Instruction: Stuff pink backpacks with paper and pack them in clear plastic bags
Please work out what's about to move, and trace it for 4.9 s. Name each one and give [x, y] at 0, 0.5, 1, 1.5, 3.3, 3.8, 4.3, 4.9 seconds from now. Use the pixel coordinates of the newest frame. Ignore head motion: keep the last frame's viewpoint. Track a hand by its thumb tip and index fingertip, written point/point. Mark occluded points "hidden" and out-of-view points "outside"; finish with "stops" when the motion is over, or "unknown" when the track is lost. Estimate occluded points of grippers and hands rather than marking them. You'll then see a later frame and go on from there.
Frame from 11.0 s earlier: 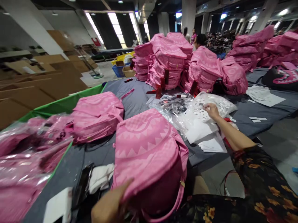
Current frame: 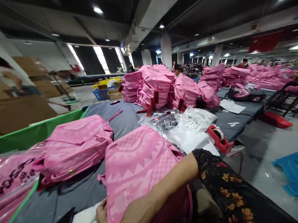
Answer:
pink patterned backpack: [144, 173] [157, 173] [146, 163] [155, 163] [142, 160] [144, 162] [150, 154] [135, 172]
right hand: [104, 215]/[103, 205] [109, 188]/[113, 187] [160, 178]/[151, 183] [185, 169]/[184, 166] [169, 206]/[169, 204] [183, 196]/[178, 192] [162, 217]/[167, 206] [173, 191]/[171, 190]

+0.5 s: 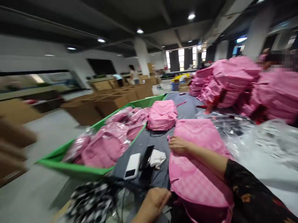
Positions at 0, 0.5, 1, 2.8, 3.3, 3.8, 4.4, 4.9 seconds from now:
pink patterned backpack: [199, 166] [195, 151] [203, 156] [192, 147] [194, 148] [206, 144] [186, 151] [181, 146]
left hand: [172, 191]/[168, 201] [210, 179]/[209, 187] [213, 184]/[212, 177] [227, 200]/[219, 199] [215, 202]/[219, 197] unknown
right hand: [170, 149]/[171, 150] [206, 171]/[198, 168] [237, 185]/[236, 182] [203, 200]/[203, 199] [224, 207]/[218, 198] [211, 195]/[214, 193] [216, 192]/[213, 188] [272, 183]/[279, 187]

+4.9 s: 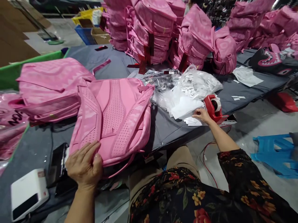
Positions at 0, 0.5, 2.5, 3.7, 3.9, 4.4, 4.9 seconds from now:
pink patterned backpack: [113, 121] [114, 121] [106, 121] [106, 121] [102, 125] [100, 126] [107, 122]
small white paper sheet: hidden [194, 118] [154, 157] [156, 156] [147, 162] [149, 151] [151, 155]
left hand: [99, 155]/[101, 145] [129, 153]/[131, 145] [146, 159]/[148, 156] [141, 146]/[139, 146] [138, 152]/[136, 153] [135, 156]/[135, 152] [137, 154]/[138, 155]
right hand: [191, 116]/[195, 116] [193, 114]/[194, 116] [138, 154]/[144, 149] [133, 148]/[141, 144] [125, 157]/[135, 154] [143, 155]/[133, 154] [140, 147]/[140, 148]

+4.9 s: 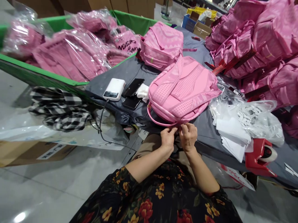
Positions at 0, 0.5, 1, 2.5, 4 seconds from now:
small white paper sheet: [189, 138] [187, 141] [186, 145] [181, 141] [182, 138]
left hand: [178, 127]/[176, 128] [180, 128]/[180, 128] [183, 128]/[183, 125] [182, 130]/[179, 132] [182, 127]/[179, 126]
right hand: [181, 125]/[179, 126] [180, 128]/[179, 127] [182, 125]/[182, 129] [250, 160]/[250, 170] [181, 126]/[182, 133]

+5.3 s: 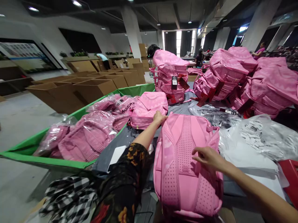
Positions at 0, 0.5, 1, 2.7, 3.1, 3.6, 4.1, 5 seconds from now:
pink patterned backpack: hidden [185, 164] [189, 162] [189, 160] [188, 165] [191, 166] [189, 164] [189, 174]
right hand: [191, 156]/[193, 156] [157, 127]/[158, 128] [165, 126]/[163, 124] [220, 126]/[224, 126] [223, 109]/[226, 111] unknown

